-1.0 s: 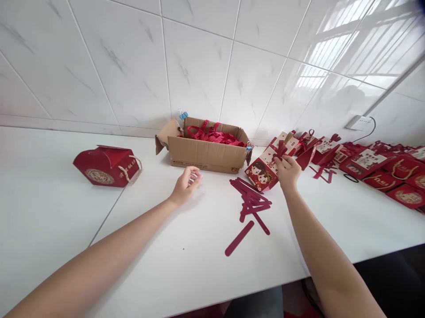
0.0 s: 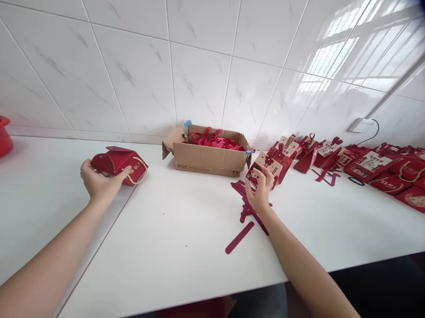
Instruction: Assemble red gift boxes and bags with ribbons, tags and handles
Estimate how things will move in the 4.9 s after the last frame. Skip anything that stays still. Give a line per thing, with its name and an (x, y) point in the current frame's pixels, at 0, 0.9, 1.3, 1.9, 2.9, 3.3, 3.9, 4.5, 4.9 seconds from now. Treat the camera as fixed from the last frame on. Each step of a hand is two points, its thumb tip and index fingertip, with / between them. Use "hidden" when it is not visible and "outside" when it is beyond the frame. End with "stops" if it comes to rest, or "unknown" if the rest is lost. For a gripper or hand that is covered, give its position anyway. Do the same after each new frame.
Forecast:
red box with rope handles: (121, 165) (188, 199) stops
red satin ribbon: hidden hidden (261, 109) (263, 194) (218, 220) (219, 220) (218, 215) (206, 195) (208, 194)
left hand: (132, 168)/(89, 158) (183, 217)/(178, 174) (183, 216)/(178, 173) (185, 214)/(181, 174) stops
right hand: (248, 180)/(253, 170) (228, 141)/(227, 141) (281, 92)/(275, 86) (278, 136)/(274, 132) (204, 184)/(203, 176) (201, 183)/(203, 177) (203, 177)/(204, 177) (218, 149)/(216, 155) unknown

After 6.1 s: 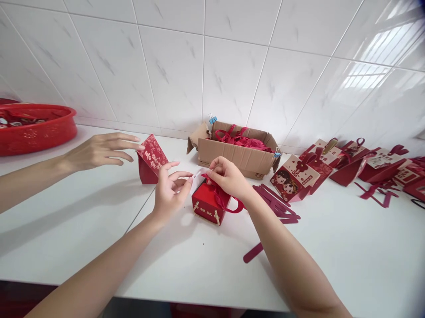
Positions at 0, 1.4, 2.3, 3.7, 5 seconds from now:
red box with rope handles: (211, 201) (216, 205) stops
red satin ribbon: (226, 201) (205, 181) (203, 173) (221, 181) (230, 193)
left hand: (194, 180)/(180, 166) (193, 172)/(191, 181) (128, 82)/(134, 94) (204, 94)/(199, 93) (249, 92)/(243, 89)
right hand: (207, 171)/(212, 171) (201, 190)/(202, 169) (249, 195)/(254, 195) (273, 118)/(266, 129) (257, 101)/(248, 117)

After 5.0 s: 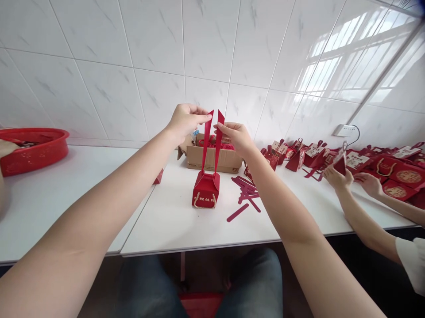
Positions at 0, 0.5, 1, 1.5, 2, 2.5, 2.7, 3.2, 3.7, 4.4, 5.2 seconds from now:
red satin ribbon: (210, 168) (211, 148) (215, 146) (218, 157) (214, 154) (215, 152) (213, 154) (211, 178) (208, 179) (210, 182) (212, 182)
left hand: (212, 119)/(210, 117) (218, 122)/(215, 121) (217, 129)/(213, 129) (215, 148)/(214, 155) (213, 133)/(214, 142) (218, 136)/(217, 140) (205, 140)/(204, 144) (175, 162)/(168, 168) (200, 180)/(199, 175) (205, 181)/(195, 186) (207, 179)/(197, 187)
right hand: (216, 122)/(214, 129) (211, 126)/(210, 132) (214, 128)/(212, 135) (215, 134)/(212, 137) (217, 136)/(209, 138) (221, 139)/(214, 142) (230, 150)/(224, 154) (254, 182)/(251, 184) (227, 180)/(225, 172) (218, 182)/(222, 185) (218, 179)/(227, 186)

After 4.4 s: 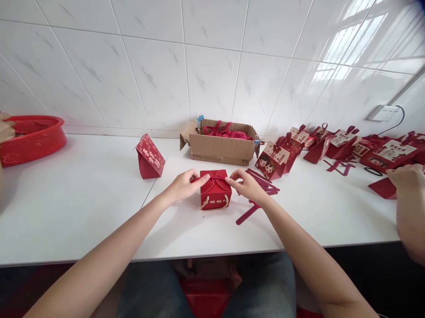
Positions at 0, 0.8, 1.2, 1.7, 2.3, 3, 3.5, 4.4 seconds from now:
red box with rope handles: (215, 190) (216, 188) (217, 189) (214, 190) (192, 162) (197, 155) stops
red satin ribbon: (216, 178) (219, 178) (217, 180) (216, 181) (192, 151) (187, 164) stops
red floral gift bag: (150, 157) (150, 157) (150, 157) (150, 157) (150, 157) (139, 147) (198, 177) (225, 182)
left hand: (210, 177)/(198, 183) (213, 175)/(201, 184) (206, 174)/(194, 183) (200, 180)/(197, 175) (192, 172)/(172, 150) (144, 151)/(132, 151) (193, 177)/(191, 171) (223, 175)/(220, 163)
right hand: (226, 178)/(231, 180) (226, 174)/(236, 183) (231, 177)/(242, 185) (238, 171)/(236, 178) (240, 169)/(237, 175) (238, 171)/(239, 176) (238, 172)/(236, 167) (237, 171)/(236, 171)

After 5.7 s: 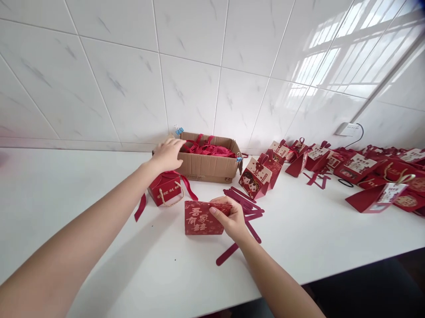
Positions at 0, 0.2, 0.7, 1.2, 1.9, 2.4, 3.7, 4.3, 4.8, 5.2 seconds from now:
red floral gift bag: (205, 217) (207, 215) (212, 207) (212, 207) (212, 207) (212, 208) (191, 207) stops
maroon handle strap: hidden hidden hidden hidden hidden (177, 142) (196, 177) (201, 160) (201, 162) (203, 158)
left hand: (182, 160)/(186, 149) (181, 163)/(184, 161) (176, 173)/(179, 173) (187, 164)/(186, 165) (182, 165)/(184, 164) (175, 142)/(175, 136) (192, 162)/(190, 154) (198, 168)/(203, 164) (198, 169)/(200, 173) (196, 163)/(202, 166)
right hand: (210, 209)/(212, 208) (214, 205)/(217, 205) (217, 194)/(222, 196) (216, 194)/(221, 196) (216, 195)/(221, 197) (217, 195)/(222, 199) (188, 169)/(185, 173) (201, 164)/(199, 166) (199, 169)/(195, 171) (204, 165)/(198, 165)

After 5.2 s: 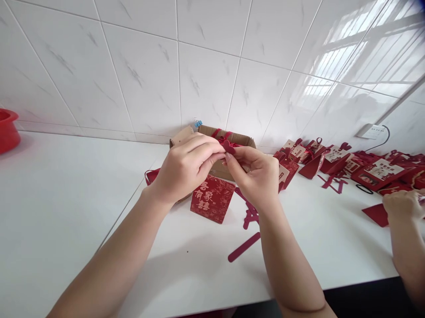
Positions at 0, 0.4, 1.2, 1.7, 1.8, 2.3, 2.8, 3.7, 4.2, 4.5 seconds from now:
maroon handle strap: (228, 148) (225, 153) (211, 209) (198, 208) (198, 206) (194, 200) (211, 205) (210, 183) (200, 183) (202, 182)
left hand: (220, 153)/(226, 156) (220, 149)/(220, 157) (221, 156)/(221, 163) (227, 167)/(227, 170) (227, 166)/(227, 170) (226, 161)/(228, 163) (215, 185)/(213, 186) (213, 192)/(208, 191) (189, 195)/(190, 188) (194, 202)/(188, 199)
right hand: (228, 156)/(221, 156) (224, 159)/(217, 160) (241, 155)/(228, 143) (227, 179)/(230, 177) (227, 178)/(231, 178) (229, 173)/(230, 173) (231, 187)/(226, 192) (224, 180)/(220, 177) (219, 179)/(225, 182) (219, 180)/(227, 181)

